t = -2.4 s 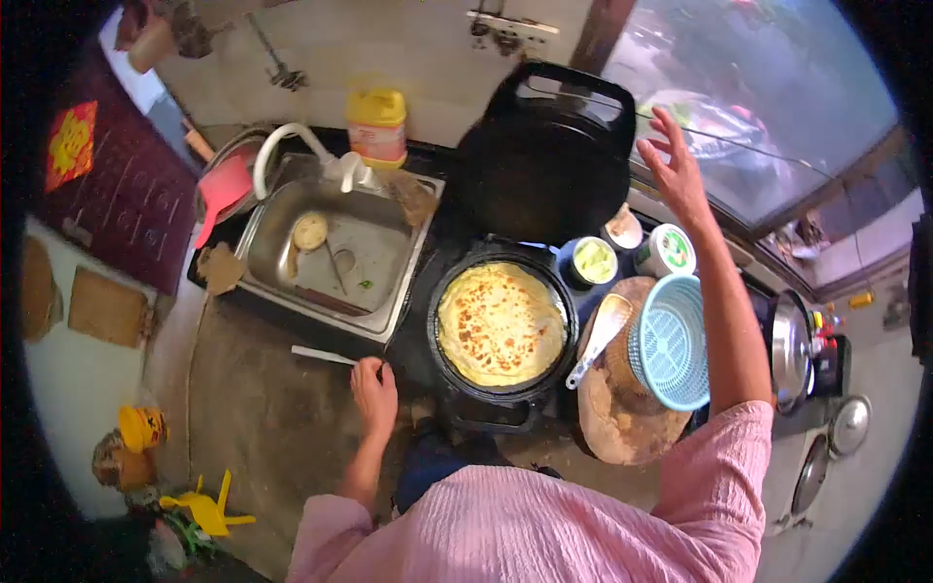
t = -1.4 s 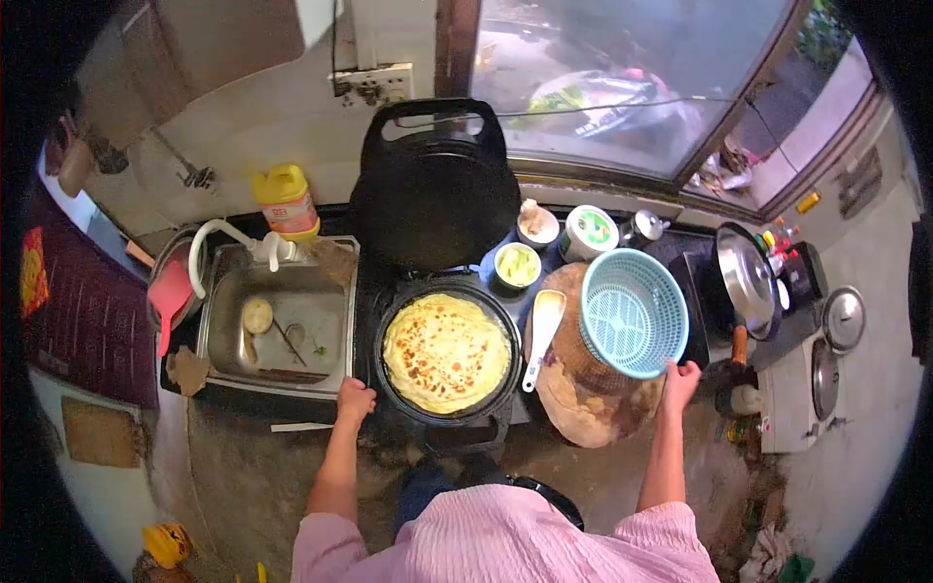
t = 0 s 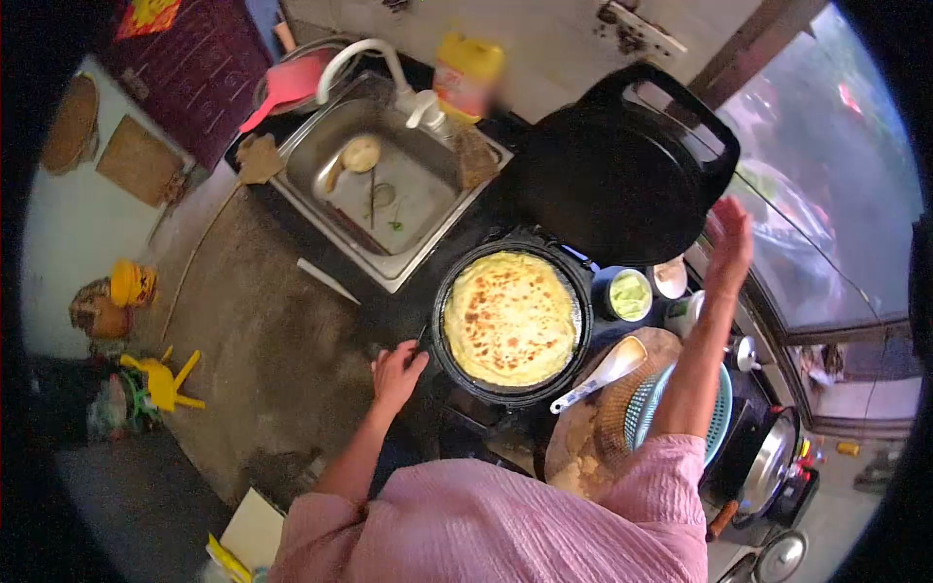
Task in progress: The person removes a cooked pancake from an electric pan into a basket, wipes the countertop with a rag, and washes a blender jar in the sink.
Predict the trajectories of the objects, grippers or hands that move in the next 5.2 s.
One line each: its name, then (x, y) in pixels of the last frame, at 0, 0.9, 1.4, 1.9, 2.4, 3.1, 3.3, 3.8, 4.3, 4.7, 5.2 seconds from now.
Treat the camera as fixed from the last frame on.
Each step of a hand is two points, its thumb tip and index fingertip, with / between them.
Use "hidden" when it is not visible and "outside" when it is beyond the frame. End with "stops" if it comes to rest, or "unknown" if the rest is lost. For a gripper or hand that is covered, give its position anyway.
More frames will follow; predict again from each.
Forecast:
black electric pan with pancake: (554, 248) (554, 261) (520, 296) (512, 316) (484, 338) (328, 433) (292, 456) (264, 461) (215, 486) (226, 509) (276, 576)
left hand: (426, 358)/(413, 351) (436, 392)/(423, 367) (408, 412)/(395, 386) (403, 423)/(387, 393) (396, 439)/(377, 410) (357, 490)/(336, 467) (350, 501)/(337, 483) (374, 529)/(359, 526) (393, 548)/(379, 551) (424, 507)/(414, 513) (466, 509)/(460, 528)
right hand: (747, 217)/(729, 198) (729, 149)/(728, 122) (719, 217)/(716, 181) (715, 242)/(712, 204) (697, 275)/(695, 227) (265, 495)/(221, 426) (197, 450)/(174, 417) (165, 418)/(142, 402) (85, 453)/(76, 449) unknown

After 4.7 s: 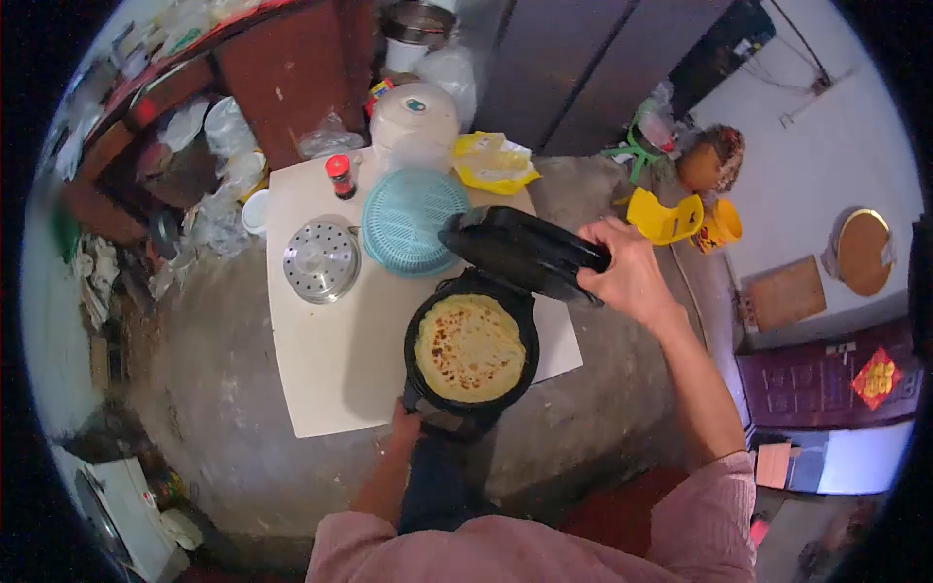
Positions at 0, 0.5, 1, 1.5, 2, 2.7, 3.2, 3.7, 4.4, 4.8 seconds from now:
black electric pan with pancake: (490, 289) (418, 303) (370, 290) (378, 285) (388, 283) (390, 282) (395, 283) (371, 245) hidden hidden
left hand: (418, 414)/(413, 399) (410, 446)/(391, 429) (381, 427)/(367, 417) (382, 421)/(370, 418) (380, 423)/(366, 418) (383, 427)/(373, 422) (373, 423)/(376, 423) (371, 392)/(374, 395) (457, 250)/(458, 264) (554, 331)/(546, 345)
right hand: (590, 270)/(586, 241) (458, 269)/(444, 241) (374, 252)/(359, 230) (386, 218)/(374, 191) (408, 197)/(406, 156) (420, 160)/(422, 124) (513, 217)/(515, 220) (548, 514)/(556, 510) (440, 435)/(457, 438) (473, 493)/(485, 506)

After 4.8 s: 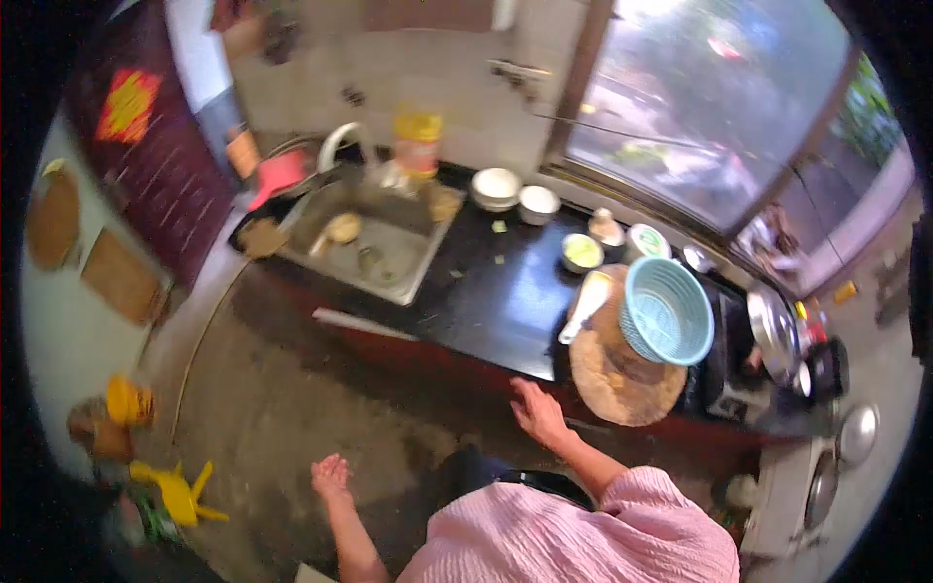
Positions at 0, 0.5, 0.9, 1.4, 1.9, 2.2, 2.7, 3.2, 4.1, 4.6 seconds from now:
white plastic spatula: (586, 303) (591, 315) (610, 332) (396, 270) (294, 268) (256, 258) (256, 269) (250, 264) (229, 148) (243, 26)
brown rag: (262, 236) (262, 236) (230, 247) (242, 261) (203, 232) (229, 219) (198, 211) (234, 220) (203, 201) (208, 221)
left hand: (314, 462)/(333, 456) (310, 358)/(333, 365) (256, 284)/(242, 271) (262, 286)/(254, 276) (257, 285)/(254, 273) (272, 252)/(275, 245) (250, 262)/(250, 250) (273, 254)/(279, 243) (238, 212)/(257, 216) (247, 231)/(265, 240)
right hand: (517, 406)/(518, 382) (577, 345)/(599, 327) (602, 366)/(613, 366) (416, 312)/(413, 315) (306, 300)/(308, 302) (269, 291)/(271, 299) (263, 292)/(277, 299) (255, 306)/(260, 315) (233, 142)/(243, 145) (221, 11)/(238, 1)

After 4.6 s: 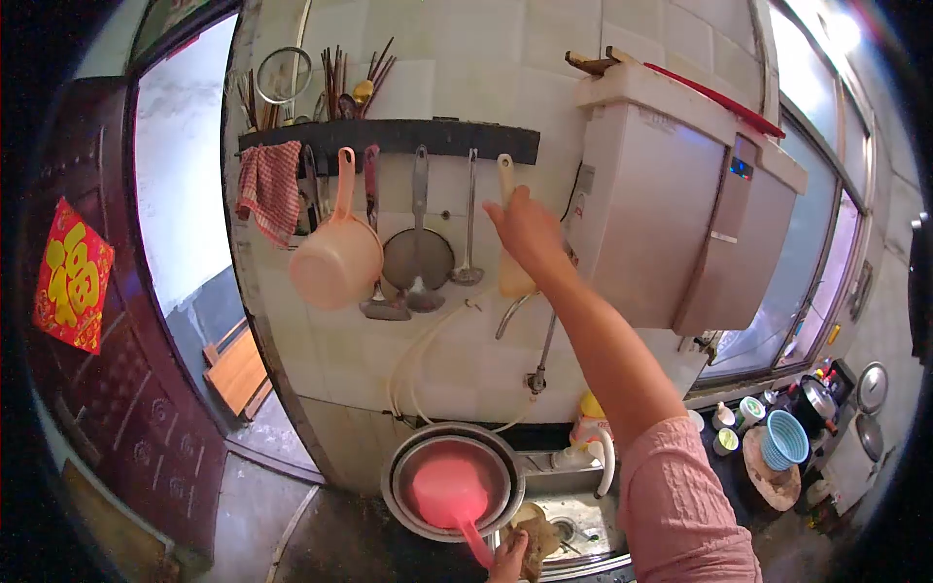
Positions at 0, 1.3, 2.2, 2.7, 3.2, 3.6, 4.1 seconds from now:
brown rag: (535, 545) (523, 566) outside (758, 542) (742, 491) (740, 474) (735, 448)
left hand: (518, 532)/(528, 532) (503, 553)/(518, 561) outside (687, 547)/(685, 550) (712, 504)/(708, 509) (714, 446)/(706, 447) (713, 450)/(711, 446)
right hand: (487, 209)/(520, 207) (485, 203)/(509, 209) outside (778, 529)/(768, 529) (728, 502)/(737, 484) (743, 473)/(743, 472) (734, 443)/(740, 433)

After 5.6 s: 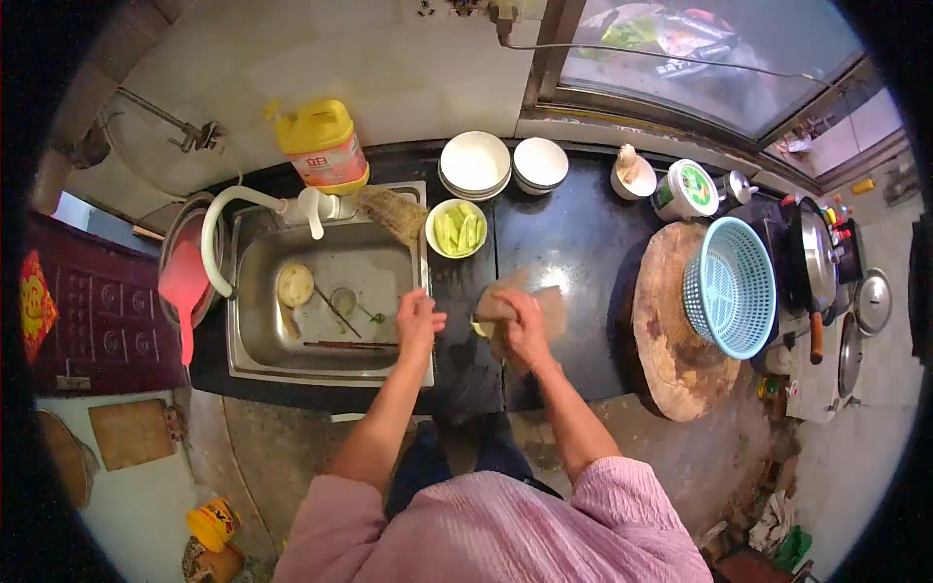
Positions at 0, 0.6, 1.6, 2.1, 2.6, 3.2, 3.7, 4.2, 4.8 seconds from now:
brown rag: (520, 313) (463, 310) (453, 416) (458, 416) (298, 333) (204, 378) (212, 371) hidden hidden
left hand: (424, 298)/(422, 293) (449, 334)/(438, 308) (457, 436)/(473, 427) (463, 439)/(480, 430) (303, 362)/(307, 344) (201, 389)/(204, 383) (186, 374)/(192, 368) (382, 440)/(383, 435) (595, 530)/(579, 528)
right hand: (511, 320)/(506, 294) (466, 335)/(464, 313) (466, 407)/(451, 405) (483, 410)/(466, 410) (389, 346)/(404, 322) (382, 391)/(383, 382) (377, 430)/(360, 420) (526, 536)/(517, 521) outside

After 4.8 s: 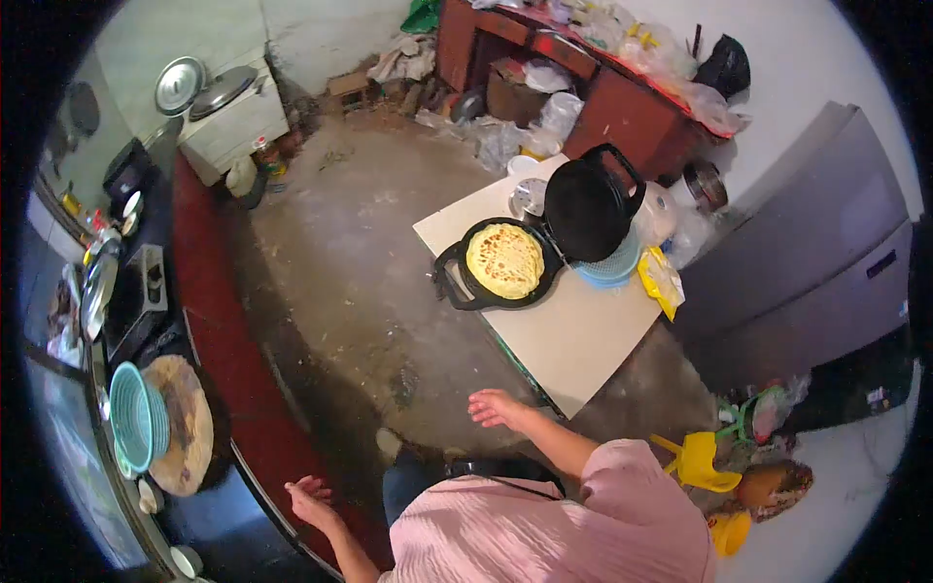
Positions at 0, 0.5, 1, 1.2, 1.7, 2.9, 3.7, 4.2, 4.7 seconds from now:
left hand: (287, 482)/(309, 479) (224, 339)/(233, 346) (263, 191)/(262, 187) (273, 158)/(273, 154) (367, 108)/(370, 111) (436, 36)/(437, 42) outside outside outside
right hand: (475, 396)/(471, 400) (384, 295)/(384, 301) (380, 201)/(377, 210) (393, 164)/(389, 172) (443, 170)/(438, 176) (436, 144)/(437, 149) (422, 143)/(423, 149) (421, 130)/(421, 136) (437, 5)/(447, 5)

